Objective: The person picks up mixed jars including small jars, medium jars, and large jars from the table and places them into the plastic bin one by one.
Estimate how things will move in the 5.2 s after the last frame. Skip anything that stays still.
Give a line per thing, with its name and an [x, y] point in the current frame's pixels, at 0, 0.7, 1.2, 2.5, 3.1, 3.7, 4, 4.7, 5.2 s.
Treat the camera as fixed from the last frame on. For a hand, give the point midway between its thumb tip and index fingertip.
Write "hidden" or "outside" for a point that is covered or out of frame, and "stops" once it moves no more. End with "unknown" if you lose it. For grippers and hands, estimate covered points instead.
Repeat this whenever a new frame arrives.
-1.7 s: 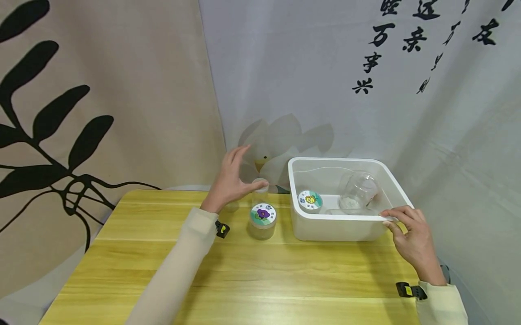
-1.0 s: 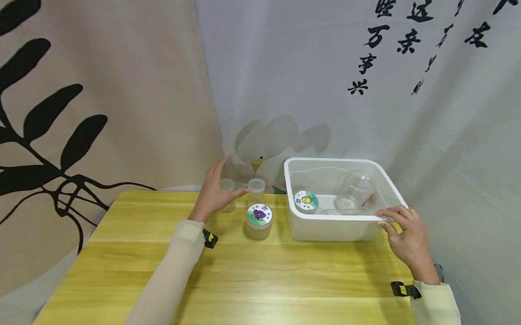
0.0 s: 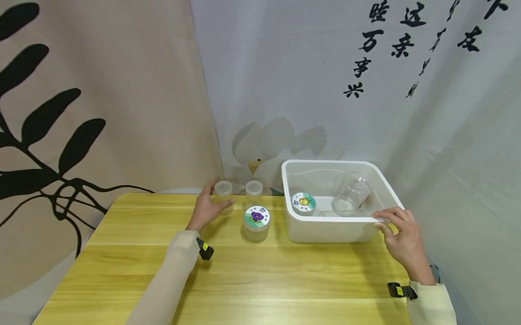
small clear jar with translucent lid: [224, 196] [223, 196] [225, 195] [225, 180] [230, 171] [247, 167] [258, 166] [287, 164] [308, 166]
left hand: [221, 190] [219, 196] [220, 196] [222, 181] [226, 175] [242, 172] [251, 170] [279, 169] [300, 171]

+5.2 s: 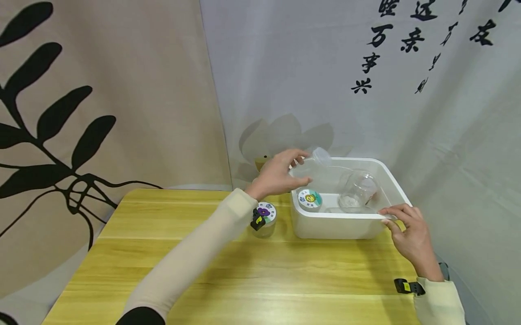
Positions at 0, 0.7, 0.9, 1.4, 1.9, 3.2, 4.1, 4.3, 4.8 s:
small clear jar with translucent lid: [314, 163] [341, 172] [345, 179] hidden hidden hidden hidden hidden hidden
left hand: [306, 168] [334, 175] [340, 179] [332, 176] [310, 160] [252, 176] [253, 207] [255, 213] [259, 217]

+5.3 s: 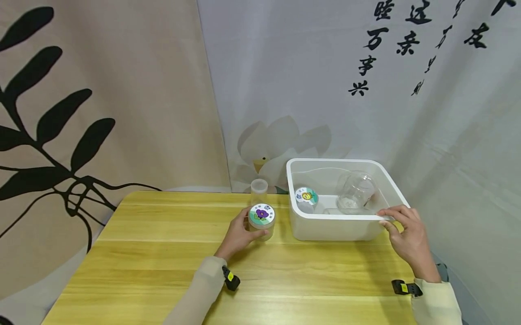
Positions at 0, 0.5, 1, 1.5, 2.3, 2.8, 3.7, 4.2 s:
clear jar with purple cartoon lid: [261, 221] [262, 218] [263, 212] [265, 200] [275, 179] [288, 174] [323, 171] [337, 175]
left hand: [257, 218] [257, 215] [258, 209] [261, 198] [270, 178] [284, 173] [318, 171] [335, 175]

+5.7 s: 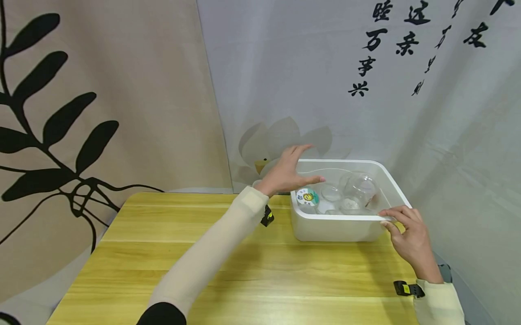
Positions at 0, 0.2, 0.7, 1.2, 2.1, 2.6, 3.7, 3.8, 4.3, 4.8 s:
small clear jar with translucent lid: [256, 184] [256, 184] [256, 184] [256, 184] [258, 196] [258, 197] [259, 188] [260, 186] [268, 178] [280, 170]
left hand: [314, 162] [303, 158] [280, 160] [266, 172] [256, 191] [257, 194] [256, 187] [257, 185] [264, 178] [277, 172]

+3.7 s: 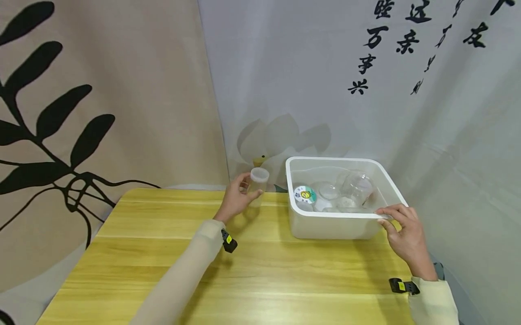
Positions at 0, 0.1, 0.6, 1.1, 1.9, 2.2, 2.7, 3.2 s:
small clear jar with translucent lid: [258, 184] [259, 183] [267, 174] [280, 167] [308, 165] [317, 167] [329, 175] [322, 205]
left hand: [254, 184] [255, 183] [262, 175] [275, 170] [303, 168] [312, 171] [324, 175] [312, 169]

